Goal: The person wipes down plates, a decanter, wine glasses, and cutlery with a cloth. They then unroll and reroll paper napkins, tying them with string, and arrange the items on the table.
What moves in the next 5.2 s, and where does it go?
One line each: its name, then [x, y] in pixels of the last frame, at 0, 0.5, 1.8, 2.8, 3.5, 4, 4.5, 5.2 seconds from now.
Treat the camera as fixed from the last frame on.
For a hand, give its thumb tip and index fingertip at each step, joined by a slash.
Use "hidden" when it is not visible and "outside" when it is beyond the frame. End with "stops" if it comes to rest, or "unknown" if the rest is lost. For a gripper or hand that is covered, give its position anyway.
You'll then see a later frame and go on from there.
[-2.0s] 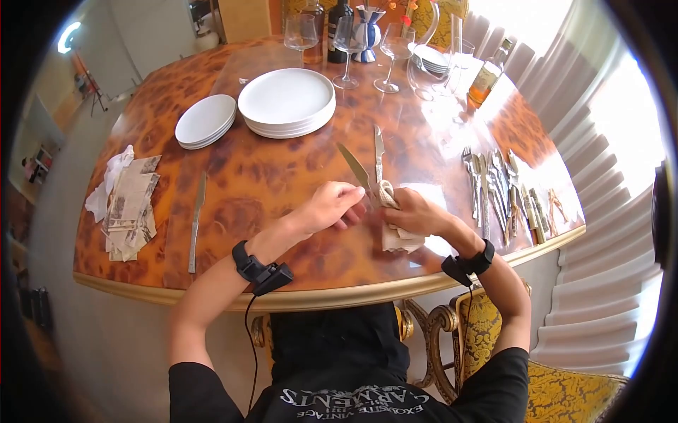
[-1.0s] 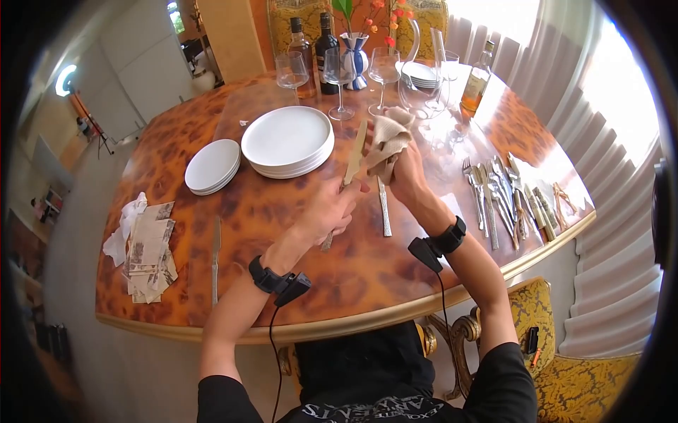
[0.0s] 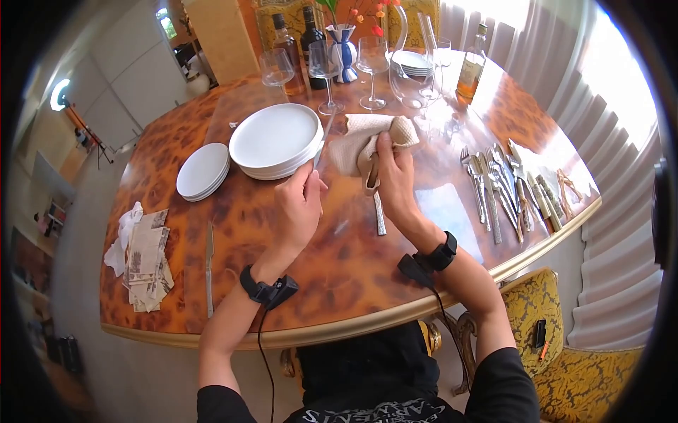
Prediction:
beige cloth: [369, 143] [314, 164] [332, 161] [406, 97] [412, 218] [435, 229] [459, 208] [470, 235]
silver table knife: [317, 162] [317, 187] [298, 151] [325, 193] [186, 208] [198, 257] stops
left hand: [318, 179]/[320, 172] [306, 167]/[320, 153] [271, 125]/[301, 113] [320, 148]/[356, 154] [196, 193]/[196, 168] [199, 247]/[193, 217] [368, 215]/[347, 210] [366, 203]/[371, 195]
right hand: [386, 132]/[374, 142] [327, 193]/[310, 156] [336, 204]/[314, 167] [426, 94]/[420, 79] [434, 195]/[424, 187] [455, 209]/[447, 200] [485, 173]/[473, 171] [488, 205]/[484, 215]

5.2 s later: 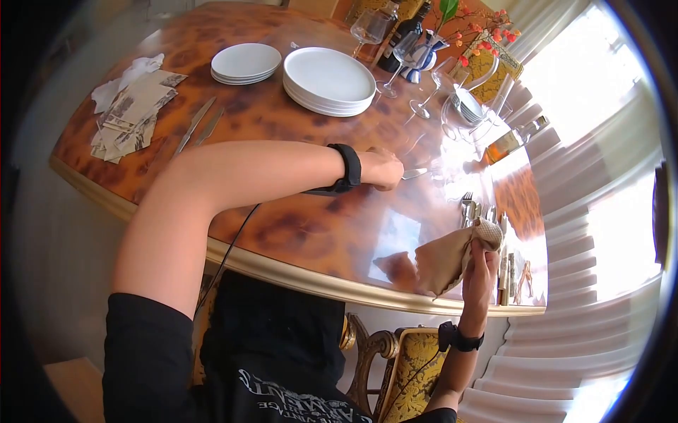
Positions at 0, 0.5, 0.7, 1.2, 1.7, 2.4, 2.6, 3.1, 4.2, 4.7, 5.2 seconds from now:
beige cloth: [450, 257] [454, 207] [444, 149] [348, 110] [435, 96] [364, 109] [395, 94] [318, 119] [330, 138] [318, 149] [316, 146]
silver table knife: [403, 176] [373, 173] [370, 148] [327, 122] [352, 127] [345, 121] [345, 124] [318, 108] [321, 112] [325, 120] [321, 110]
left hand: [376, 180]/[381, 177] [365, 177]/[365, 177] [363, 152]/[363, 161] [341, 127]/[330, 137] [343, 133]/[336, 161] [340, 125]/[350, 131] [348, 130]/[346, 143] [328, 113]/[342, 115] [311, 88]/[316, 97] [318, 102]/[331, 99] [321, 95]/[331, 95]
right hand: [478, 241]/[470, 248] [482, 195]/[473, 193] [464, 142]/[467, 131] [366, 106]/[353, 93] [457, 87]/[456, 81] [378, 111]/[368, 91] [409, 93]/[406, 73] [340, 130]/[332, 91] [332, 132]/[330, 127] [325, 125]/[319, 143] [325, 113]/[322, 133]

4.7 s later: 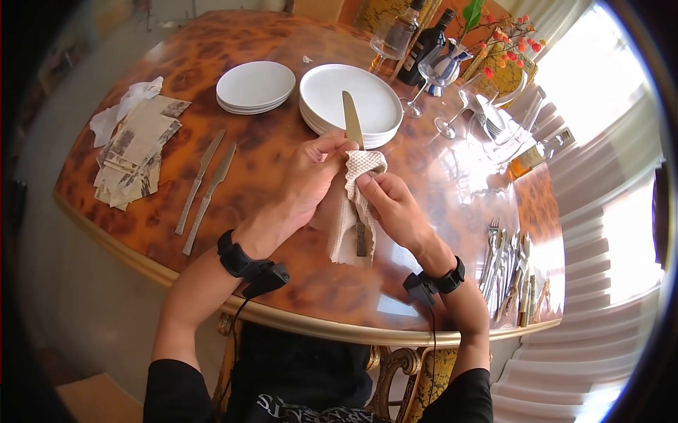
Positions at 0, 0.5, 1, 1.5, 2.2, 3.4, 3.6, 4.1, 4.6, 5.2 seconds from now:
beige cloth: [351, 206] [348, 202] [364, 273] [462, 299] [464, 302] [397, 219] [372, 202] [417, 112] [368, 150] [447, 124]
silver table knife: [358, 172] [356, 163] [289, 127] [269, 164] [229, 184] [217, 191] stops
silver fork: [488, 255] [488, 255] [488, 255] [488, 255] [488, 255] [386, 149] [344, 127] [342, 146] [342, 152] [342, 158]
left hand: [349, 150]/[363, 145] [353, 145]/[364, 142] [274, 92]/[290, 98] [288, 157]/[298, 135] [278, 179]/[273, 155] [405, 170]/[412, 172] [359, 135]/[378, 145] [352, 148]/[363, 156] [364, 165]/[364, 177] [359, 154]/[367, 157]
right hand: [359, 180]/[352, 197] [358, 166]/[354, 185] [380, 246]/[384, 251] [488, 275]/[476, 287] [478, 293]/[470, 289] [400, 186]/[392, 187] [379, 168]/[370, 162] [432, 116]/[429, 84] [379, 159]/[365, 126] [469, 109]/[464, 105]

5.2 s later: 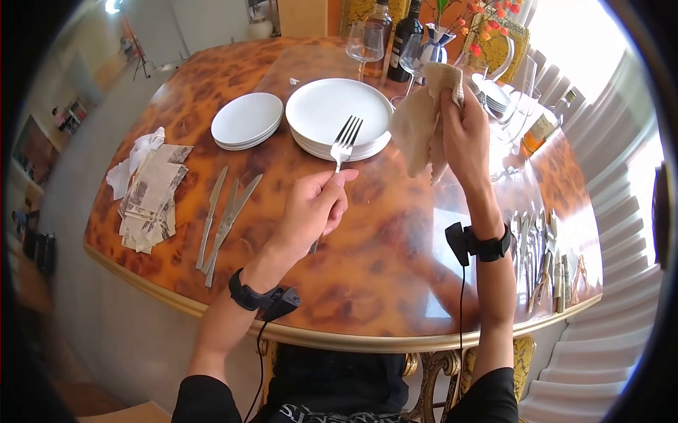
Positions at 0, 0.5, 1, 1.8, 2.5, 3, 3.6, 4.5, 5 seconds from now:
beige cloth: [426, 118] [353, 139] [371, 143] [329, 187] [332, 216] [331, 226] [406, 259] [436, 216] [447, 216]
silver fork: [336, 174] [339, 192] [321, 174] [330, 155] [313, 172] [283, 167] [278, 169] [325, 192] [354, 206]
left hand: [339, 172]/[353, 171] [344, 179]/[366, 183] [318, 159]/[334, 156] [307, 159]/[328, 145] [298, 144]/[325, 148] [289, 141]/[308, 145] [298, 156]/[306, 155] [301, 156]/[309, 151] [295, 188]/[299, 186]
right hand: [445, 95]/[439, 93] [368, 159]/[346, 133] [392, 115]/[372, 124] [339, 159]/[341, 168] [325, 177]/[318, 193] [320, 187]/[316, 203] [395, 228]/[392, 247] [453, 188]/[439, 189] [463, 181]/[446, 187]

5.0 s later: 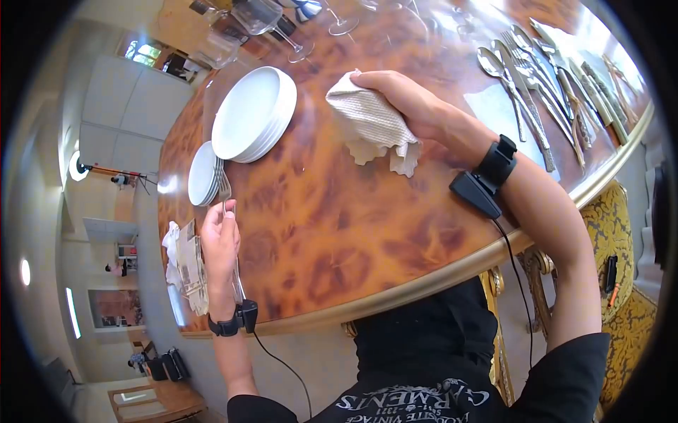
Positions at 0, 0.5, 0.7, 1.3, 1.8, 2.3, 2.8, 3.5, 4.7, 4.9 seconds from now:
beige cloth: [372, 123] [376, 125] [375, 130] [376, 134] [374, 129] [369, 134] [379, 132] [558, 125] [269, 210] [257, 181]
silver fork: [227, 209] [258, 230] [257, 226] [211, 235] stops
silver spoon: [506, 90] [506, 90] [506, 90] [506, 90] [506, 90] [506, 90] [512, 96] [521, 105] [245, 186] [248, 189]
left hand: [228, 210]/[236, 204] [255, 221]/[241, 204] [261, 225]/[239, 202] [252, 225]/[239, 204] [255, 180]/[260, 184] [233, 194]/[241, 192] [234, 202]/[250, 204] [224, 205]/[241, 210] [228, 200]/[243, 183] [240, 202]/[254, 193]
right hand: [352, 77]/[344, 97] [357, 82]/[352, 99] [356, 88]/[350, 109] [355, 97]/[351, 115] [357, 90]/[354, 110] [348, 102]/[347, 104] [363, 84]/[357, 93] [515, 102]/[531, 96] [238, 195]/[247, 192] [227, 162]/[240, 163]

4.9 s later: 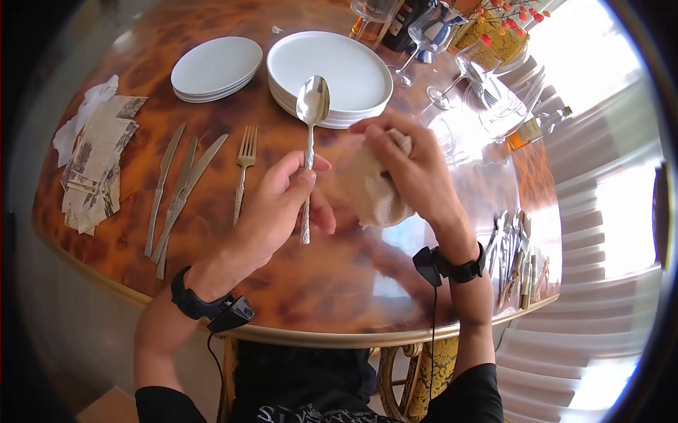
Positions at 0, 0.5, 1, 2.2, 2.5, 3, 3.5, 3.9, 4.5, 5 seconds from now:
beige cloth: [374, 180] [364, 144] [409, 120] [335, 167] [364, 239] [357, 209] [415, 202] [416, 201] [429, 209] [463, 201]
silver spoon: [309, 154] [337, 185] [348, 176] [332, 181] [342, 211] [319, 178] [302, 207] [281, 214] [275, 198] [275, 198]
left hand: [313, 169]/[330, 173] [335, 185]/[343, 206] [341, 188]/[346, 219] [292, 131]/[319, 170] [273, 127]/[302, 172] [275, 121]/[289, 120] [289, 140]/[290, 157] [288, 167]/[306, 149] [271, 150]/[276, 126] [322, 180]/[317, 196]
right hand: [371, 131]/[360, 138] [335, 175]/[332, 156] [446, 102]/[415, 93] [323, 200]/[332, 160] [356, 237]/[328, 214] [373, 227]/[374, 211] [420, 178]/[400, 183] [419, 179]/[408, 195] [427, 193]/[420, 206] [463, 184]/[447, 193]

